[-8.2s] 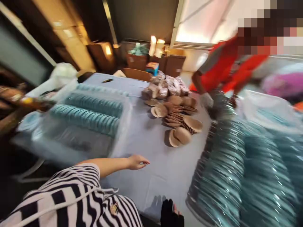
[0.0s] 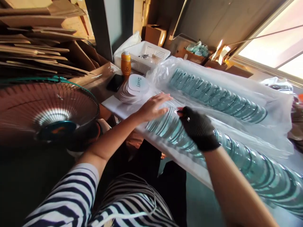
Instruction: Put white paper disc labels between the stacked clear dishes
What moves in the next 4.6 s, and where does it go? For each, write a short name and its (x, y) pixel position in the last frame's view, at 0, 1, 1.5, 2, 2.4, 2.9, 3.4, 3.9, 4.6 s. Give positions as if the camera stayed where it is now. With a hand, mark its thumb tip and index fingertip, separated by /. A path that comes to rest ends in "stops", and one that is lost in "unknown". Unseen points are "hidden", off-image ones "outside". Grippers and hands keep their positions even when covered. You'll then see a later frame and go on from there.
left hand: (168, 110)/(173, 101) (183, 125)/(188, 115) (187, 129)/(189, 118) (186, 127)/(188, 117) (184, 127)/(189, 118) (197, 142)/(204, 127) (194, 140)/(201, 126) (203, 149)/(212, 133) (201, 147)/(209, 131)
right hand: (177, 115)/(175, 111) (197, 120)/(194, 115) (185, 118)/(184, 117) (184, 116)/(182, 115) (177, 156)/(171, 152) (200, 122)/(194, 121) (188, 159)/(183, 155) (213, 128)/(205, 123) (200, 160)/(196, 157)

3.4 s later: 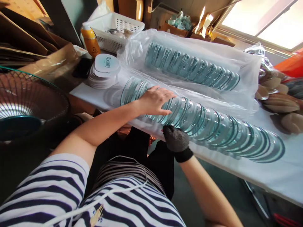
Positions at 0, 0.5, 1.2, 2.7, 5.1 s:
left hand: (169, 112)/(175, 97) (177, 119)/(185, 102) (176, 117)/(183, 100) (190, 126)/(201, 115) (192, 128)/(202, 110)
right hand: (167, 131)/(164, 129) (189, 99)/(182, 95) (177, 129)/(175, 128) (199, 108)/(193, 108) (164, 136)/(158, 131)

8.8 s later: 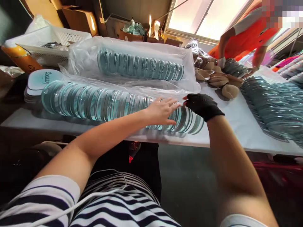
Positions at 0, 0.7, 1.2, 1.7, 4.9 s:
handful of white paper disc labels: (44, 79) (44, 79) (44, 79) (44, 79) (127, 103)
left hand: (174, 123)/(180, 105) (173, 124)/(179, 107) (172, 125)/(179, 107) (185, 127)/(194, 111) (122, 131)/(126, 123)
right hand: (185, 103)/(183, 100) (179, 101)/(175, 102) (174, 139)/(172, 138) (191, 104)/(185, 104) unknown

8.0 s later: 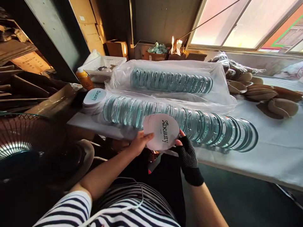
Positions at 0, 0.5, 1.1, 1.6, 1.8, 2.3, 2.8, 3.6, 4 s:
handful of white paper disc labels: (161, 132) (177, 127) (265, 108) (262, 111) (262, 111) (263, 113) (264, 114) (281, 111) (257, 117)
single white paper disc label: hidden hidden (248, 140) (243, 141) (241, 141) hidden hidden hidden hidden
left hand: (156, 134)/(158, 133) (175, 131)/(172, 125) (251, 109)/(254, 107) (249, 109)/(249, 108) (249, 109)/(249, 108) (252, 112)/(255, 110) (257, 114)/(257, 112) (270, 114)/(267, 116) (253, 120)/(252, 120)

